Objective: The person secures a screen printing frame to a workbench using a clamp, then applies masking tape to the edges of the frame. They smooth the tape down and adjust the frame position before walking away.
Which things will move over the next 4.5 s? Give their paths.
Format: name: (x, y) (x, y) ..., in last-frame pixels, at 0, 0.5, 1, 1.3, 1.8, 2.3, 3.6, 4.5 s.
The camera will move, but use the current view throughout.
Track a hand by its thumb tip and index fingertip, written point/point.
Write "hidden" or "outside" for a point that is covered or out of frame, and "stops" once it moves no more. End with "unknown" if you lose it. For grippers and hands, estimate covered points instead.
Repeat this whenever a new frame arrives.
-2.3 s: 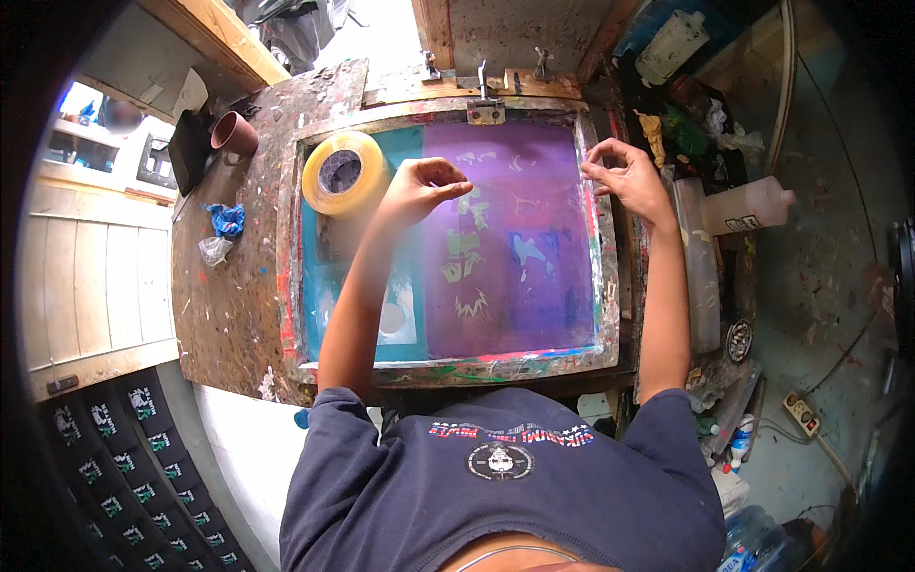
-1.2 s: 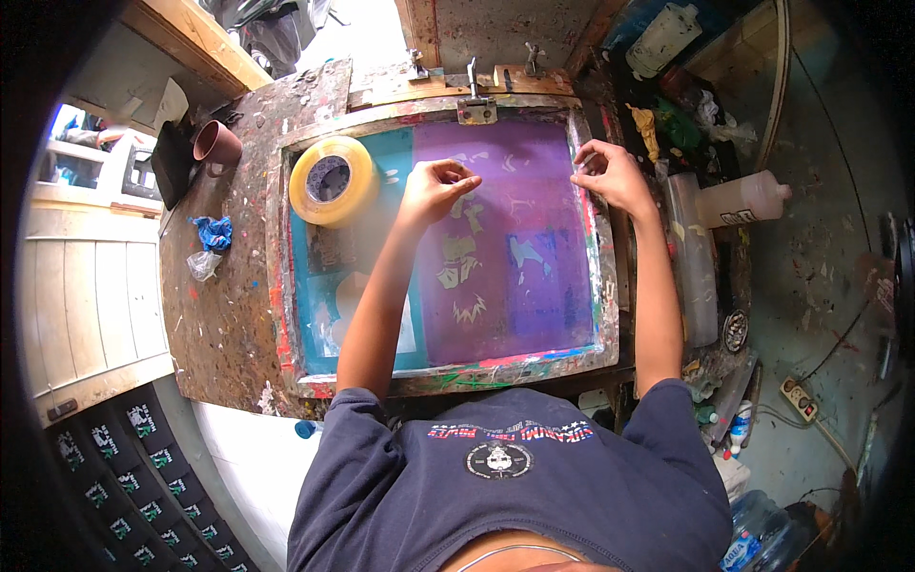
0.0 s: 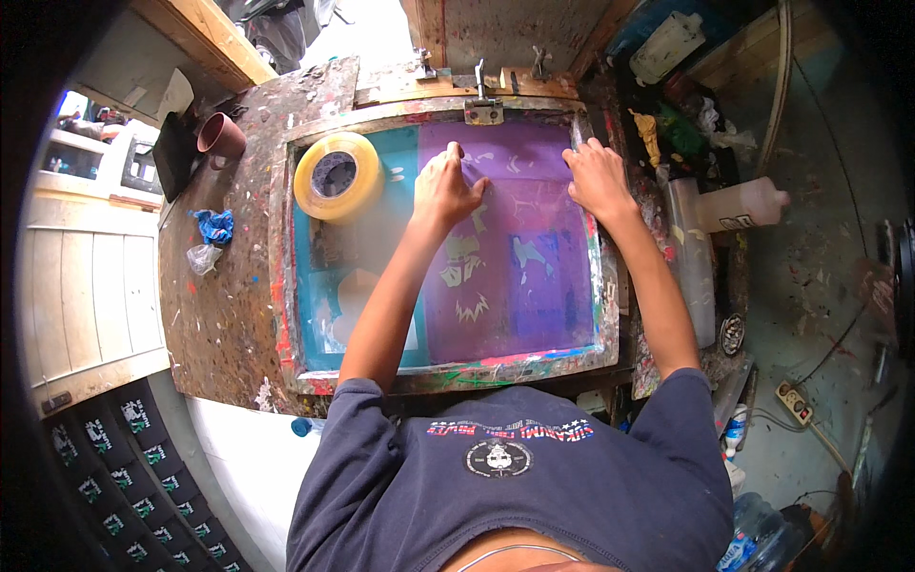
roll of yellowish clear tape: (337, 176) (337, 176) (337, 176) (337, 176) (337, 176) (337, 176) (765, 287) hidden
wooden screen printing frame with teal and purple mesh: (448, 243) (448, 243) (448, 243) (448, 243) (448, 243) (448, 243) (463, 244) (405, 238)
left hand: (480, 177)/(461, 159) (516, 212)/(510, 177) (480, 183)/(464, 148) (512, 259)/(498, 215) (543, 278)/(545, 232) (529, 271)/(519, 225) (530, 373)/(541, 350) (538, 341)/(533, 327)
right hand: (578, 172)/(572, 164) (551, 198)/(569, 170) (565, 200)/(574, 169) (577, 218)/(577, 185) (555, 237)/(550, 201) (537, 279)/(544, 242) (739, 303)/(759, 287) (414, 375)/(407, 359)

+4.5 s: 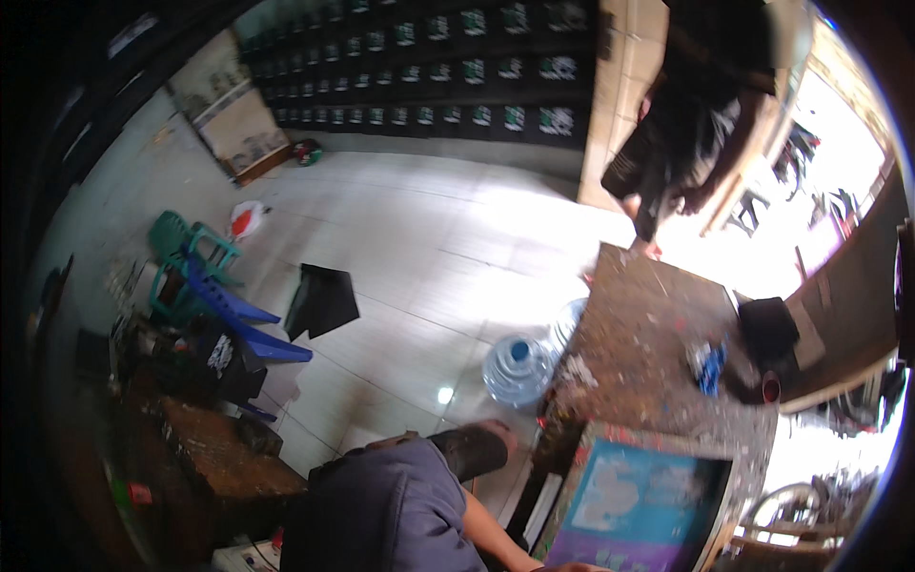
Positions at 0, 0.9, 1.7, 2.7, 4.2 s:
wooden screen printing frame with teal and purple mesh: (636, 522) hidden hidden hidden outside
black fabric with cartoon print: (323, 302) (323, 302) (323, 302) (323, 302) (299, 249)
left hand: outside (371, 376)/(370, 374) (396, 317)/(396, 332) (339, 300)/(330, 313) (264, 225)/(268, 231)
right hand: (535, 488)/(545, 481) (508, 317)/(513, 322) (527, 249)/(532, 260) (369, 267)/(377, 269) (296, 207)/(303, 215)

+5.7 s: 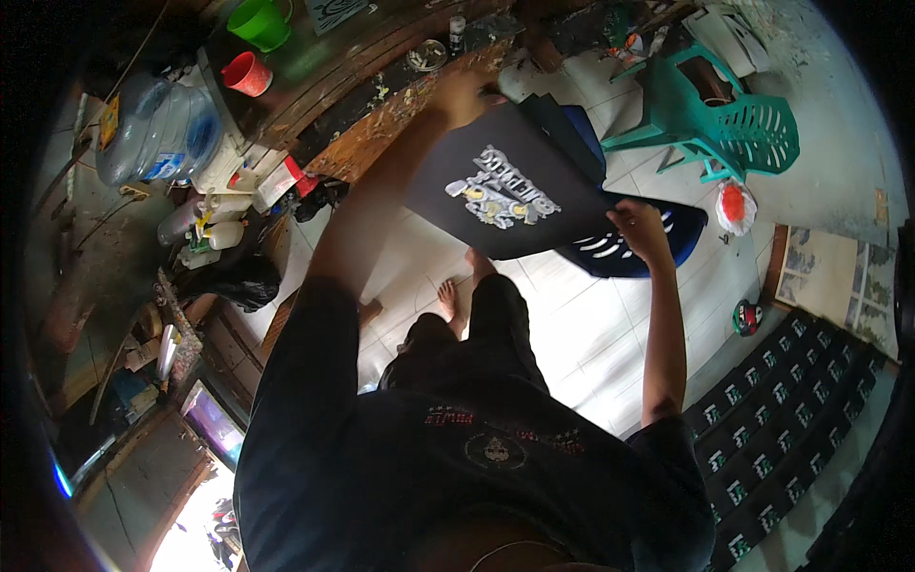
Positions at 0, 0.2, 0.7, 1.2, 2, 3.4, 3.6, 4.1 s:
black fabric with cartoon print: (508, 186) (542, 168) (535, 165) (535, 165) hidden hidden hidden hidden
black fabric with green and white Hunter print: hidden hidden hidden hidden hidden (515, 513) (530, 504) (613, 439)
left hand: (505, 105)/(495, 87) (549, 75)/(533, 50) (388, 326)/(379, 333) (424, 239)/(417, 234) (476, 374)/(481, 371) (459, 493)/(454, 486) (476, 498)/(471, 491) (533, 468)/(529, 461)
right hand: (609, 213)/(615, 214) (629, 183)/(634, 184) (599, 190)/(604, 190) (531, 357)/(532, 364) (423, 478)/(417, 471) (517, 522)/(511, 524) (529, 517)/(523, 517) (596, 472)/(590, 471)

